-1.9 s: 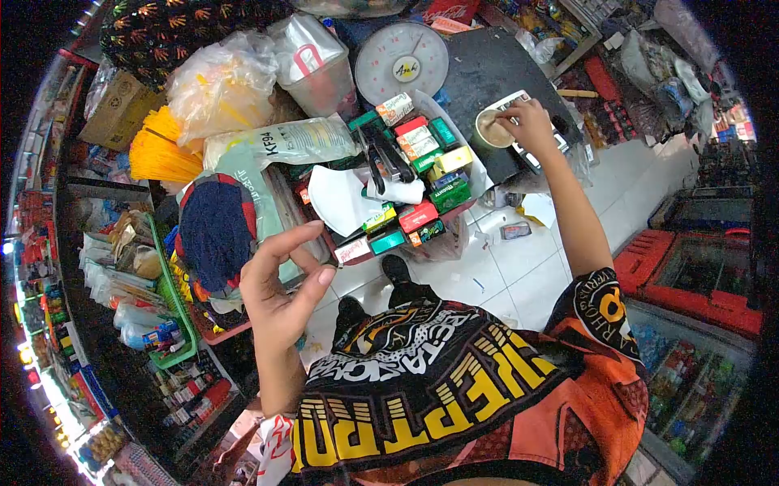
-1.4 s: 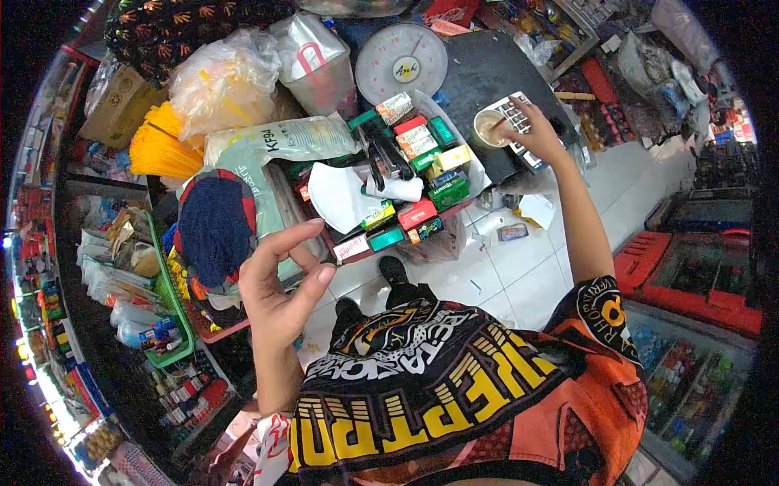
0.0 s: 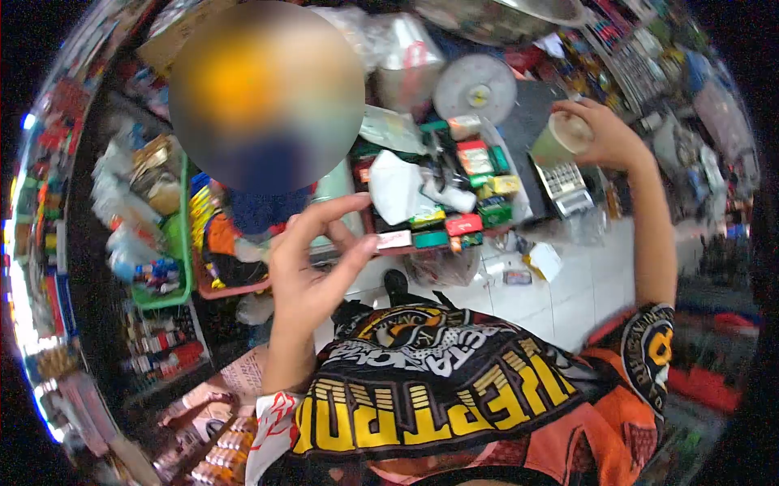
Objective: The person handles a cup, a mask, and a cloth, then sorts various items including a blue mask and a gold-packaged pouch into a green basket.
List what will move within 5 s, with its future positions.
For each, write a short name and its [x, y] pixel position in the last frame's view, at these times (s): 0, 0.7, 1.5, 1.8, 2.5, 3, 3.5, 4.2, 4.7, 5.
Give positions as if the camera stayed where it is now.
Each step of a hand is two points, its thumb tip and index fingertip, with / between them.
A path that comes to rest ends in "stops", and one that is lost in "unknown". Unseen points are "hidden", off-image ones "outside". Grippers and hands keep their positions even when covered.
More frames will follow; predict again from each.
green paper cup with straw: [561, 139] [46, 256] [55, 386] [58, 375] [62, 365] [64, 369] [64, 371] [65, 369] [67, 369] [60, 373]
left hand: [372, 240]/[362, 198] [105, 357]/[90, 356] [82, 380]/[77, 388] [83, 384]/[81, 393] [84, 386]/[80, 394] [84, 386]/[80, 393] [83, 385]/[80, 392] [89, 364]/[84, 363] stops
right hand: [580, 156]/[561, 110] [45, 220]/[24, 233] unknown

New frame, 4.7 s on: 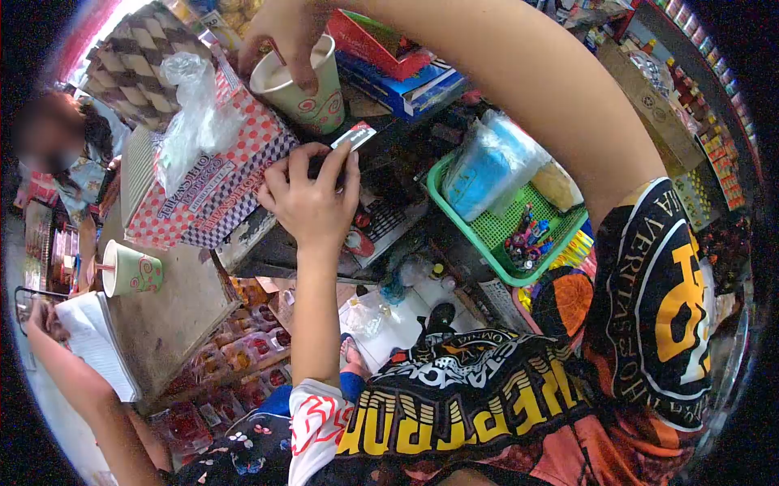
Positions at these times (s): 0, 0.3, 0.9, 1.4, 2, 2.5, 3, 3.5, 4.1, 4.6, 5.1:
green paper cup with straw: [302, 87] [305, 80] [218, 101] stops
navy round cloth with red trim: hidden hidden hidden [611, 316] [658, 368] [642, 396] [630, 410] [661, 375] [577, 216] [565, 220] [639, 272]
green KN95 mask pouch: [630, 337] [630, 337] [630, 337] [630, 337] [630, 337] [585, 330] [585, 328] [612, 287] [567, 177] [549, 140] [534, 182]
left hand: [349, 158]/[345, 145] [352, 153]/[346, 136] [442, 222]/[431, 225] [535, 252]/[542, 238] [569, 264]/[572, 254] [606, 311]/[612, 286] [619, 302]/[627, 272] [672, 273]/[682, 275] [554, 217]/[584, 212] [518, 192]/[568, 197] [578, 197]/[551, 132]
right hand: [321, 83]/[262, 55] [327, 55]/[241, 14] [647, 299]/[660, 273] [610, 332]/[641, 318] [663, 394]/[669, 376] [646, 427]/[656, 407] [638, 444]/[651, 420] [656, 375]/[657, 347] [553, 257]/[573, 219] [524, 272]/[546, 219] [633, 262]/[642, 244]

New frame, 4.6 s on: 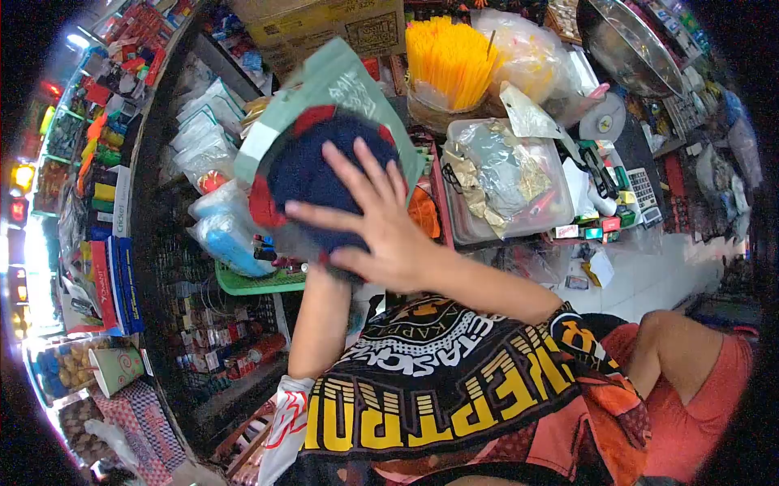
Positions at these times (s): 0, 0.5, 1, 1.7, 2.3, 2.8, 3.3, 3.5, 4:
navy round cloth with red trim: [326, 180] [445, 117] [365, 119] [357, 112] [532, 153] [537, 164] stops
green KN95 mask pouch: [326, 103] [347, 137] [311, 176] [316, 196] [274, 162] [391, 111] [246, 177] [254, 180] [287, 155]
orange, black and beige round cloth: [421, 213] [421, 213] [421, 213] [421, 213] [421, 213] [421, 213] [407, 221] [407, 215] [301, 177]
left hand: [286, 206]/[312, 162] [293, 168]/[245, 149] [307, 184]/[340, 141] [288, 197]/[314, 147] [206, 214]/[241, 161] [337, 191]/[306, 129] [230, 206]/[235, 188] [220, 212]/[231, 189] [283, 199]/[321, 162]
right hand: [326, 264]/[298, 211] [414, 127]/[416, 99] [335, 156]/[361, 88] [330, 116]/[323, 62] [517, 154]/[528, 118] [424, 186]/[431, 144] [405, 233]/[406, 204] [410, 214]/[410, 196] [300, 223]/[302, 142]

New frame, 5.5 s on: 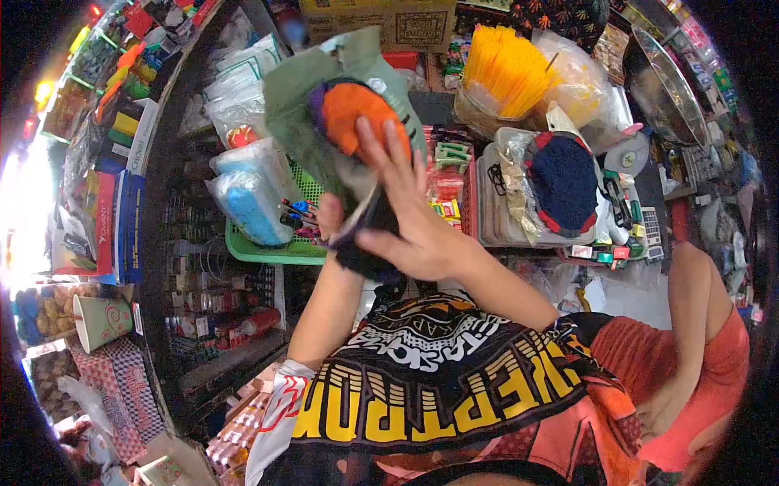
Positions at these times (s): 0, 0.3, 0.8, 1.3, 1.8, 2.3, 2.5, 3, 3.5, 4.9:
navy round cloth with red trim: [561, 182] [561, 182] [561, 182] [561, 182] [561, 182] [561, 182] [561, 182] [561, 182] [567, 183] [576, 191]
green KN95 mask pouch: [329, 109] [376, 182] [366, 180] [364, 111] [320, 114] [322, 121] [316, 122] [334, 131] stops
orange, black and beige round cloth: [363, 164] [411, 108] [422, 104] [435, 204] stops
blue KF94 mask packet: [560, 118] [560, 118] [560, 118] [560, 118] [560, 118] [560, 118] [560, 118] [560, 118] [560, 118] [428, 147]
left hand: [275, 210]/[347, 129] [350, 209]/[394, 164] [321, 199]/[348, 154] [430, 203]/[331, 88] [230, 138]/[189, 114] unknown
right hand: [348, 243]/[353, 144] [404, 134]/[419, 92] [411, 119]/[417, 96] [454, 119]/[389, 92] [318, 106]/[324, 90] [338, 121]/[351, 106] [330, 112]/[339, 98] [449, 124]/[470, 80] [595, 177]/[601, 164] [555, 166]/[569, 139]

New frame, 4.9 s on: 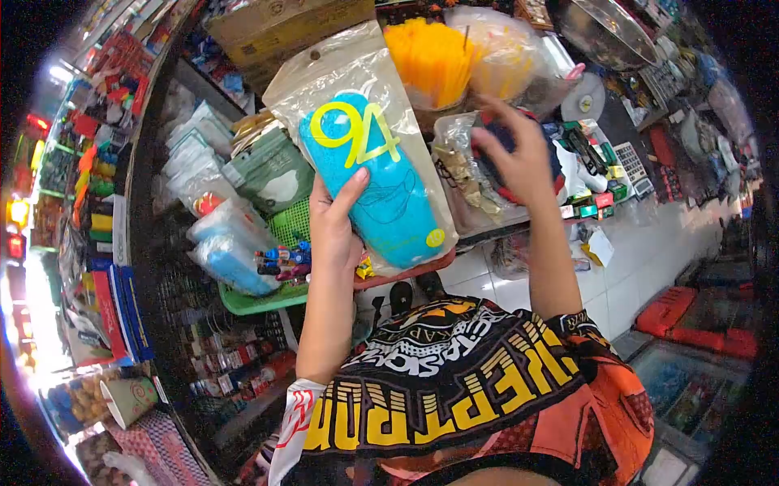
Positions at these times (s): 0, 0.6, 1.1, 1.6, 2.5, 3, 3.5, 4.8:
navy round cloth with red trim: [517, 152] [517, 152] [271, 104] [332, 202] [401, 152] [311, 145] [322, 208] [505, 160]
blue KF94 mask packet: [363, 152] [353, 155] [340, 192] [312, 110] [371, 113] [360, 204] [281, 118] [277, 197]
left hand: [363, 172]/[351, 149] [292, 177]/[326, 145] [261, 190]/[303, 147] [224, 182]/[271, 117] [406, 201]/[332, 134] [243, 189]/[293, 136] [236, 201]/[292, 151] [250, 206]/[291, 168]
right hand: [475, 136]/[486, 99] [487, 152]/[489, 118] [278, 143]/[278, 81] [319, 254]/[319, 171] [381, 130]/[350, 125] [316, 200]/[293, 168] [330, 261]/[302, 236] [385, 188]/[380, 160]

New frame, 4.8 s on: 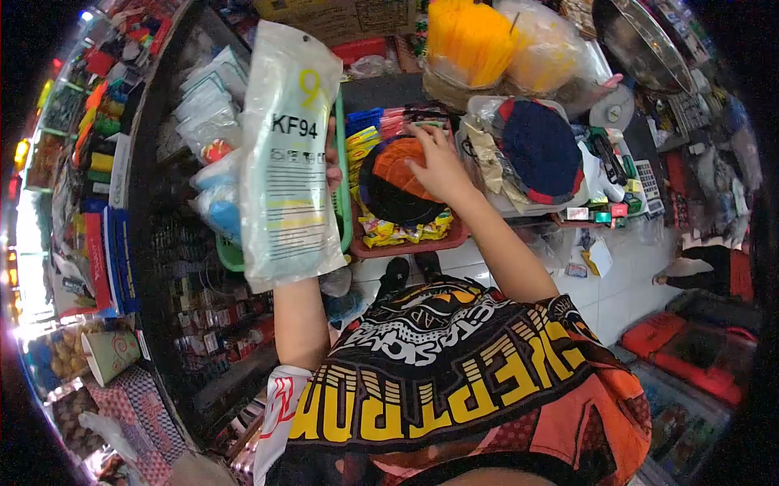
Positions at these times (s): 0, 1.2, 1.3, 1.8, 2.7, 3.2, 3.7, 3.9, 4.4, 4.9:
orange, black and beige round cloth: [402, 180] [298, 88] [285, 81] [312, 94] [371, 129] [334, 46] [307, 229] [400, 186] [385, 197] [385, 197]
blue KF94 mask packet: [290, 156] [350, 191] [351, 193] [348, 179] [332, 99] [356, 185] [248, 117] [236, 150] [306, 68] [204, 94]
left hand: [268, 151]/[318, 119] [272, 158]/[327, 114] [276, 154]/[327, 113] [248, 154]/[304, 100] [321, 145]/[296, 86] [272, 156]/[334, 100] [215, 142]/[281, 88] [189, 140]/[234, 89] [224, 133]/[206, 103] [219, 177]/[215, 172]
right hand: [409, 159]/[410, 129] [296, 128]/[315, 38] [289, 125]/[299, 47] [301, 170]/[285, 91] [375, 124]/[353, 98] [324, 85]/[313, 16] [350, 277]/[312, 240] [416, 187]/[404, 159] [287, 84]/[298, 56] [198, 103]/[203, 87]

